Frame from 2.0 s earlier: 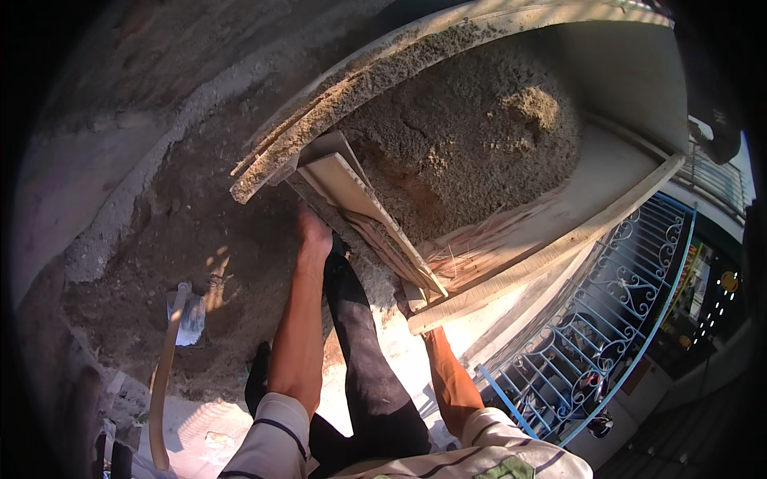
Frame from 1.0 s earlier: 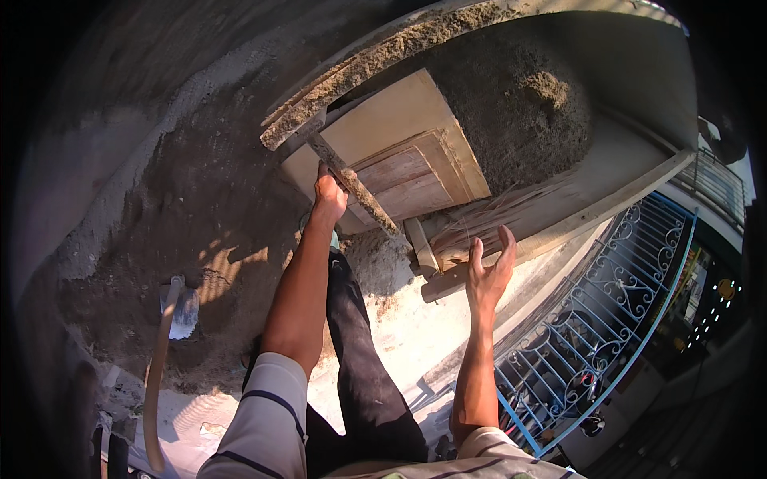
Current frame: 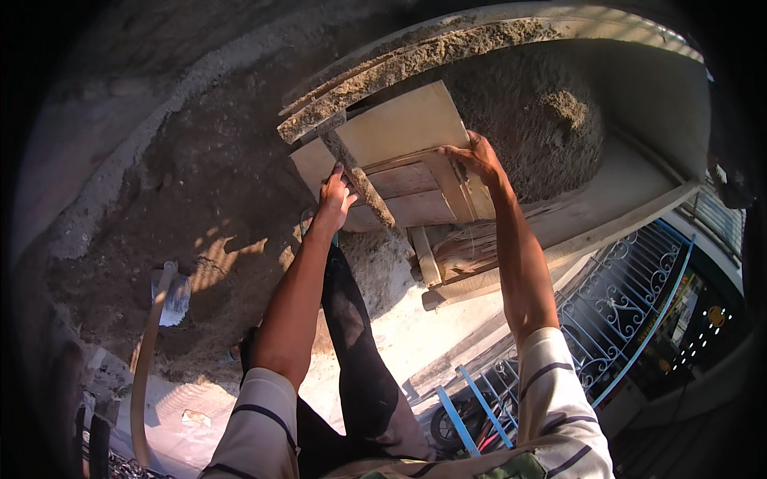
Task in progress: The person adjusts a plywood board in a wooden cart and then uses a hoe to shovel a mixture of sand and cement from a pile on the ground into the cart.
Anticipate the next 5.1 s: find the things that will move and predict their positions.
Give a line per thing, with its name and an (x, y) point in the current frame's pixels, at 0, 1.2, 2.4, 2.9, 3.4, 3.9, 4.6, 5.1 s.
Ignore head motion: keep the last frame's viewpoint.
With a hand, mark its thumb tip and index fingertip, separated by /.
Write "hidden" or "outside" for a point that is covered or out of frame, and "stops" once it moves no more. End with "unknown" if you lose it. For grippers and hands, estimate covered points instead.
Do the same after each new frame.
large paneled plywood board: (401, 162) (507, 142) (376, 221) (388, 223) (380, 209) (382, 201) (398, 225) (387, 214)
small thin plywood piece: hidden hidden (351, 173) (367, 168) (363, 164) (362, 161) (382, 178) (368, 164)
left hand: (340, 163)/(336, 174) (339, 167)/(339, 169) (350, 241)/(338, 216) (353, 226)/(337, 201) (364, 233)/(349, 205) (368, 209)/(362, 206) (356, 219)/(342, 195) (358, 223)/(342, 194)
right hand: (443, 149)/(452, 143) (555, 160)/(561, 137) (374, 294)/(382, 240) (395, 290)/(402, 251) (403, 290)/(404, 254) (404, 273)/(403, 240) (401, 278)/(406, 248) (401, 281)/(405, 248)

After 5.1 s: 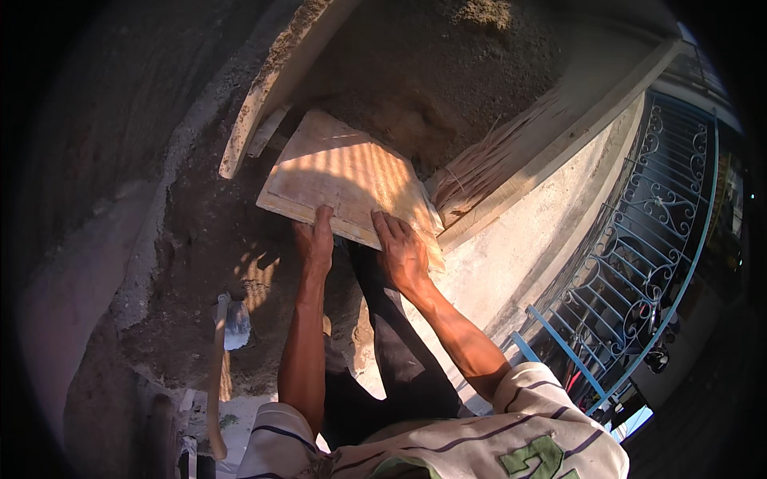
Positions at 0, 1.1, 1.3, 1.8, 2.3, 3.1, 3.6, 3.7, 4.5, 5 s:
large paneled plywood board: (354, 192) (353, 207) (356, 209) (369, 201) (359, 211) (370, 197) (370, 184) (368, 185) (367, 194) (367, 193)
small thin plywood piece: (319, 159) (321, 148) (327, 146) (320, 137) (301, 145) (299, 131) (292, 129) (291, 131) (312, 145) (312, 145)
left hand: (329, 209)/(313, 191) (329, 194)/(332, 188) (331, 193)/(334, 186) (339, 189)/(337, 188) (338, 198)/(337, 189) (319, 205)/(317, 195) (347, 201)/(331, 197) (350, 200)/(332, 196) (338, 203)/(340, 200) (342, 209)/(341, 210)
right hand: (392, 243)/(381, 213) (364, 190)/(356, 154) (355, 162)/(349, 131) (329, 145)/(328, 130) (294, 160)/(312, 144) (278, 163)/(297, 149) (274, 159)/(291, 145) (272, 162)/(289, 148) (388, 247)/(401, 210) (400, 246)/(392, 224)

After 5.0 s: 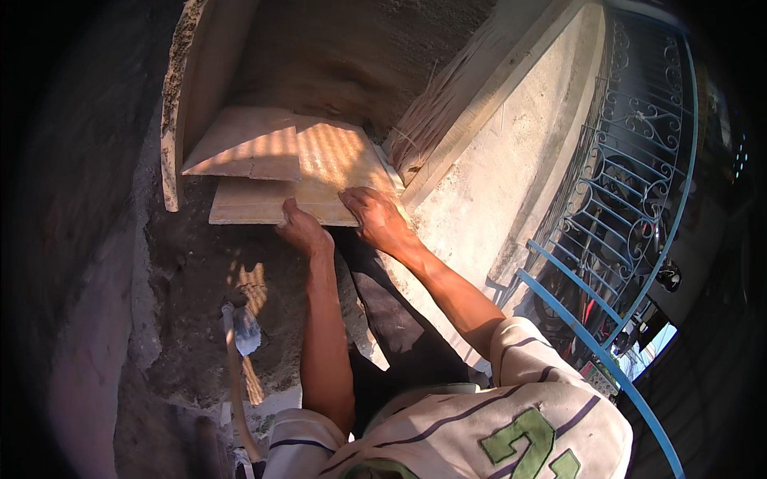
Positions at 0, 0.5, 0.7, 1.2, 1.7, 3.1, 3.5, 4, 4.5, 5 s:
hoe with wooden handle: (235, 377) (235, 377) (235, 377) (235, 377) (259, 386) (289, 312) (285, 307) (276, 311) (295, 299) (286, 310)
left hand: (293, 198)/(295, 197) (293, 187)/(290, 190) (273, 179)/(272, 183) (238, 320)/(216, 317) (273, 402)/(259, 403) (324, 370)/(319, 364) (323, 370)/(320, 364) (325, 366)/(313, 362) (360, 355)/(357, 352) (332, 366)/(330, 363)
right hand: (361, 216)/(346, 196) (355, 218)/(346, 186) (358, 212)/(348, 185) (328, 210)/(337, 153) (265, 254)/(248, 232) (256, 296)/(261, 296) (258, 295)/(267, 290) (276, 297)/(288, 287) (266, 303)/(272, 295) (259, 295)/(264, 296)

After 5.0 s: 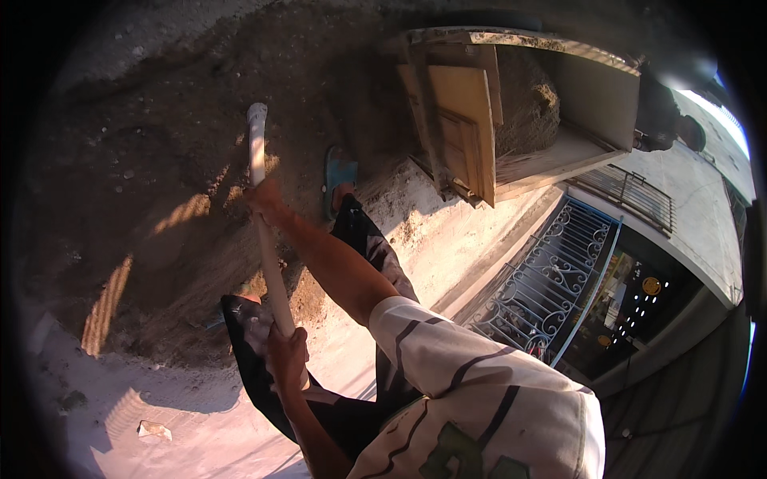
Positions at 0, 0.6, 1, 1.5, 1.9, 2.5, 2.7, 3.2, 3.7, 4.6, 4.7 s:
hoe with wooden handle: (264, 228) (360, 282) (660, 310) (671, 218) (581, 152) (364, 222) (287, 151) (238, 241) (389, 315) (588, 199) (576, 194)
left hand: (303, 325)/(294, 324) (444, 441)/(404, 386) (694, 432)/(717, 371) (695, 348)/(711, 274) (439, 254)/(450, 201) (362, 400)/(341, 398) (305, 318)/(288, 311) (283, 343)/(264, 336) (510, 465)/(480, 452) (532, 331)/(553, 281) (497, 313)/(514, 267)
right hand: (251, 183)/(256, 189) (287, 228)/(291, 232) (485, 198)/(485, 204) (609, 134)/(607, 136) (560, 126)/(559, 125) (333, 180)/(339, 172) (272, 105)/(279, 104) (218, 196)/(216, 200) (281, 236)/(288, 241) (549, 154)/(547, 155) (543, 156)/(541, 156)

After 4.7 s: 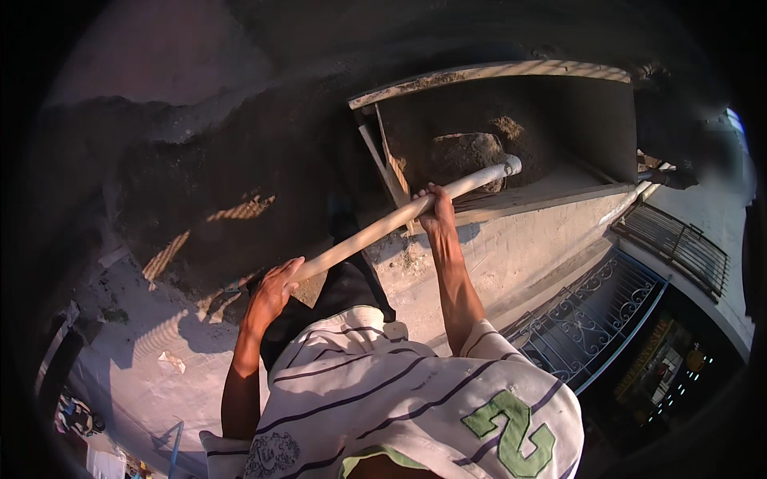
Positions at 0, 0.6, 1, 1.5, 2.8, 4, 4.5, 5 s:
hoe with wooden handle: (404, 216) (308, 263) (248, 198) (257, 251) (508, 190) (198, 244) (242, 256) (243, 268)
left hand: (291, 286)/(297, 259) (257, 357)/(255, 352) (275, 276)/(268, 276) (270, 304)/(268, 307) (366, 355)/(381, 253) (252, 328)/(246, 325) (268, 300)/(267, 301) (234, 361)/(216, 325)
right hand: (431, 186)/(431, 187) (283, 269)/(288, 262) (236, 182)/(240, 181) (255, 231)/(256, 232) (543, 136)/(540, 139) (183, 233)/(187, 230) (233, 243)/(236, 243) (251, 223)/(252, 225)

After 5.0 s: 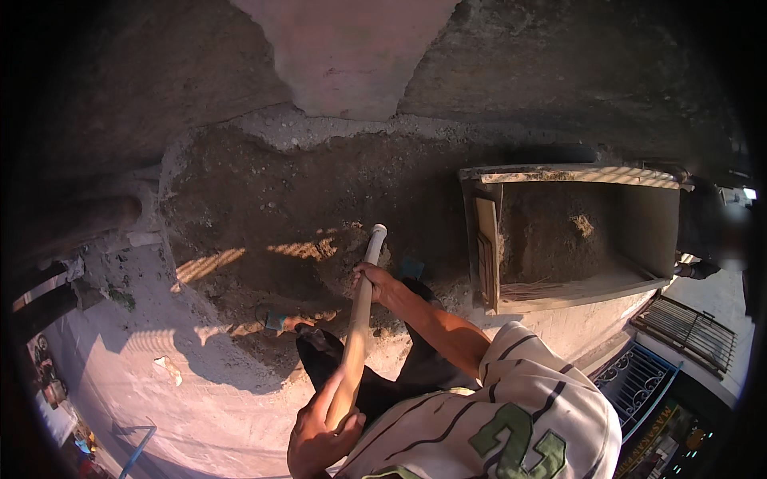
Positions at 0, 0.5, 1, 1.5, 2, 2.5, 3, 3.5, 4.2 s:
hoe with wooden handle: (361, 311) (622, 325) (622, 254) (569, 330) (427, 340) (323, 325) (315, 293) (149, 349) (220, 307)
right hand: (356, 266)/(358, 269) (564, 261)/(560, 266) (627, 242)/(625, 243) (585, 334)/(578, 335) (396, 355)/(393, 352) (295, 328)/(291, 322) (273, 297)/(271, 292) (147, 364)/(146, 359) (226, 308)/(229, 301)

